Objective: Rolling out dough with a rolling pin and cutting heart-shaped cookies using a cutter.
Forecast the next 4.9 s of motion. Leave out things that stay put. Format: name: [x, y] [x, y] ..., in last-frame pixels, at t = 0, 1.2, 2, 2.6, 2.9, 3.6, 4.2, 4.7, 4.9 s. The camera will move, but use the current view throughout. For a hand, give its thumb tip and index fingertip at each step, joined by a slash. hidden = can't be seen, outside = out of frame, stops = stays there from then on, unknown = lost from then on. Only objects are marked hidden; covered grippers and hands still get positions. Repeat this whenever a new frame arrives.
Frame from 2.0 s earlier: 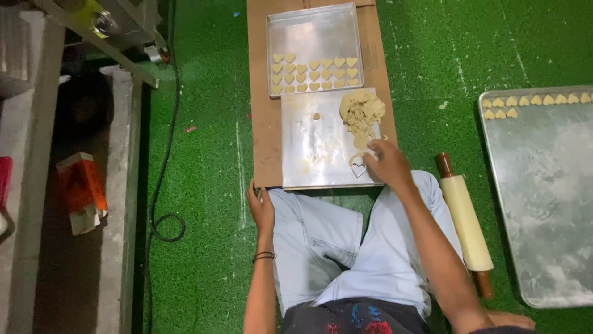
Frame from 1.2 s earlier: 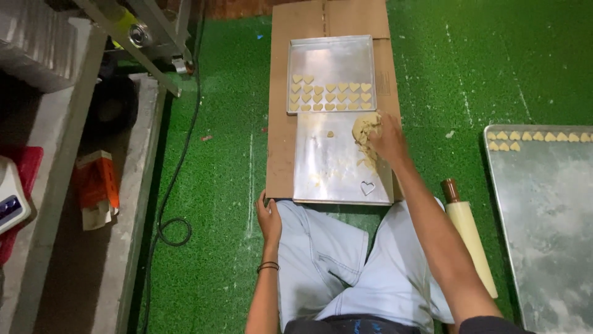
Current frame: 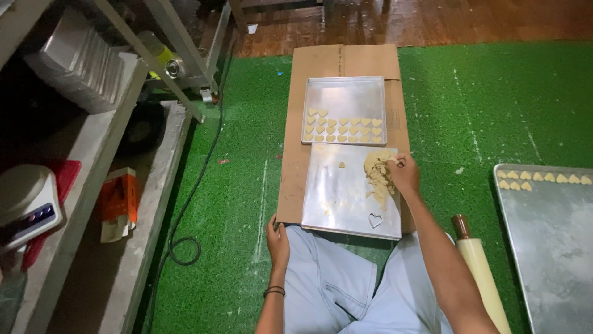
heart-shaped metal cookie cutter: [375, 221] [375, 221] [415, 219] stops
small piece of dough: [393, 161] [344, 226] [317, 241] [319, 241] [319, 235] [332, 249] [336, 253] [335, 257] [337, 260]
left hand: [281, 222]/[276, 213] [345, 228]/[350, 219] [317, 241]/[323, 236] [317, 239]/[328, 242] [318, 237]/[324, 230] [330, 253]/[338, 252] [337, 264]/[335, 241] [334, 263]/[337, 255] [338, 262]/[340, 255]
right hand: [390, 164]/[395, 159] [355, 229]/[348, 224] [415, 216]/[417, 205] [385, 202]/[387, 196] [369, 226]/[372, 223] [336, 258]/[335, 241] [342, 257]/[341, 249] [342, 258]/[332, 256] [341, 257]/[330, 257]

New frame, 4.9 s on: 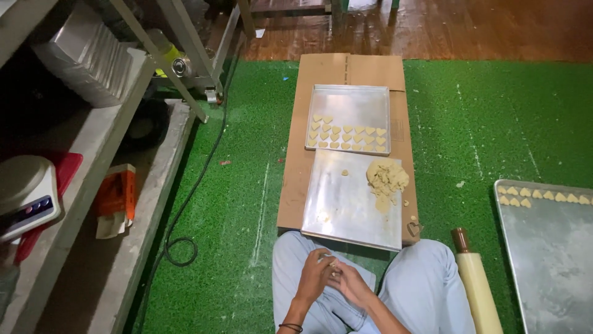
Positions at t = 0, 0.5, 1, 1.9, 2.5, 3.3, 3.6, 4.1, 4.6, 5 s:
small piece of dough: [333, 266] [346, 266] [346, 266] [349, 261] [348, 265] [348, 262] [354, 267] [351, 266] [342, 264] [357, 263]
left hand: [334, 267]/[336, 261] [343, 277]/[338, 255] [337, 271]/[336, 259] stops
right hand: [336, 264]/[326, 263] [350, 254]/[345, 258] [349, 257]/[339, 251] [350, 255]/[343, 250] [352, 258]/[341, 253] [348, 255]/[341, 250] [358, 252]/[363, 267] [355, 250]/[347, 256] [345, 256]/[336, 252] [360, 252]/[363, 265]

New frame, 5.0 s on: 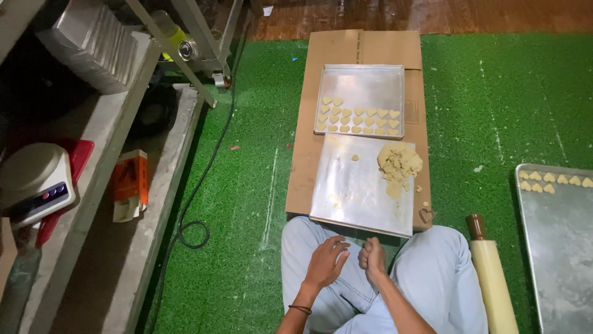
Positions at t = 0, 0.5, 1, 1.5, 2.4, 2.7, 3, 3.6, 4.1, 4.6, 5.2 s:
small piece of dough: [368, 250] [359, 249] [353, 245] hidden hidden hidden hidden hidden hidden hidden hidden
left hand: [348, 254]/[349, 247] [347, 255]/[349, 247] [347, 255]/[350, 248] [331, 246]/[342, 236] [341, 282]/[334, 253] outside/[327, 288] unknown
right hand: [371, 238]/[374, 251] [361, 235]/[366, 250] [356, 240]/[347, 237] [347, 251]/[336, 245] [345, 296]/[332, 247] [326, 286]/[327, 254] [332, 279]/[334, 258] [345, 293]/[344, 256] [360, 324]/[343, 252] [353, 325]/[339, 252] [350, 332]/[335, 253]

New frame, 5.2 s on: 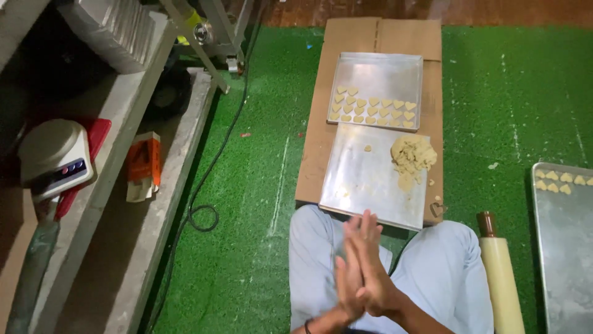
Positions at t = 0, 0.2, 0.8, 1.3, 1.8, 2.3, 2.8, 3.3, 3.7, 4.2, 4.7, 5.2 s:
cream rolling pin with wooden handles: [500, 287] [500, 287] [500, 287] [500, 287] [500, 287] [500, 287] [500, 287] [506, 276] [529, 283] stops
small piece of dough: hidden hidden hidden [343, 244] [372, 185] [372, 185] [371, 184] [371, 184] hidden hidden hidden hidden
left hand: [342, 255]/[352, 215] [334, 243]/[351, 210] [347, 237]/[359, 219] [329, 213]/[342, 203] [335, 230]/[347, 229] [333, 229]/[346, 228] [334, 229]/[346, 227] [338, 231]/[347, 227] [389, 170]/[387, 156] [393, 173]/[375, 153] [377, 163]/[373, 157] [376, 167]/[369, 158]
right hand: [354, 315]/[341, 238] [357, 314]/[339, 239] [348, 316]/[331, 247] [345, 256]/[341, 237] [370, 191]/[373, 182] [367, 191]/[375, 182] [402, 204]/[408, 193] [496, 285]/[523, 282] [476, 251]/[491, 246] [465, 247]/[475, 242] [460, 251]/[470, 246] [460, 253]/[470, 247]

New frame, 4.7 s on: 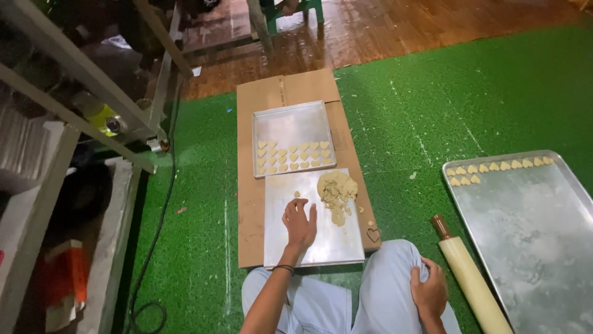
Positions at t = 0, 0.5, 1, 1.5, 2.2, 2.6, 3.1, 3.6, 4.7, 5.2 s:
cream rolling pin with wooden handles: [474, 286] [474, 286] [474, 286] [474, 286] [474, 286] [462, 275] [465, 279] [308, 245] [287, 217] [285, 209]
left hand: [313, 208]/[309, 203] [314, 212]/[306, 204] [312, 215]/[306, 205] [320, 221]/[316, 221] [318, 264]/[306, 240] [303, 250]/[298, 231] [298, 253]/[292, 234] [294, 232]/[291, 220] [286, 229]/[278, 214] [280, 211]/[271, 203]
right hand: [414, 270]/[421, 262] [414, 272]/[421, 263] [416, 274]/[423, 265] [415, 270]/[422, 263] [419, 272]/[426, 264] [459, 294]/[481, 277] [463, 294]/[485, 294] [342, 256]/[335, 222] [302, 227]/[307, 217] [302, 205]/[306, 205]

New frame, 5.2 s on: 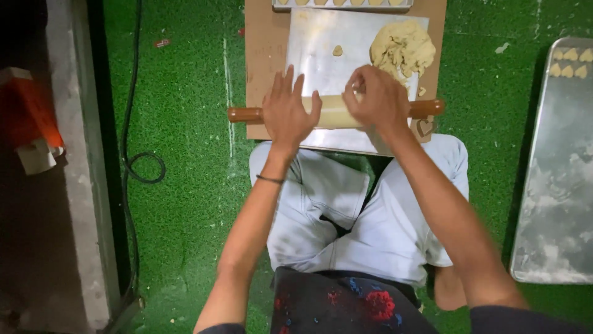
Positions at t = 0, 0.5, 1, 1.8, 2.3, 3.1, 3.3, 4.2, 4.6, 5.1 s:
cream rolling pin with wooden handles: [335, 111] [335, 104] [337, 128] [336, 118] [341, 127] [340, 183] [341, 184] [352, 133] [348, 113] [344, 98]
small piece of dough: [336, 113] [336, 113] [336, 113] [336, 113] [336, 113] [341, 123] [345, 111] [346, 121] [347, 126] [347, 126]
left hand: [315, 93]/[302, 76] [318, 82]/[301, 66] [322, 136]/[310, 108] [327, 128]/[308, 101] [333, 132]/[318, 106] [327, 190]/[318, 169] [326, 189]/[318, 170] [341, 145]/[324, 111] [334, 86]/[315, 70] [328, 78]/[311, 61]
right hand: [350, 89]/[356, 89] [347, 80]/[354, 77] [348, 121]/[354, 96] [351, 109]/[359, 82] [352, 116]/[358, 98] [346, 125]/[343, 116] [354, 120]/[348, 113] [375, 108]/[376, 111] [376, 75]/[376, 79] [368, 65]/[373, 69]

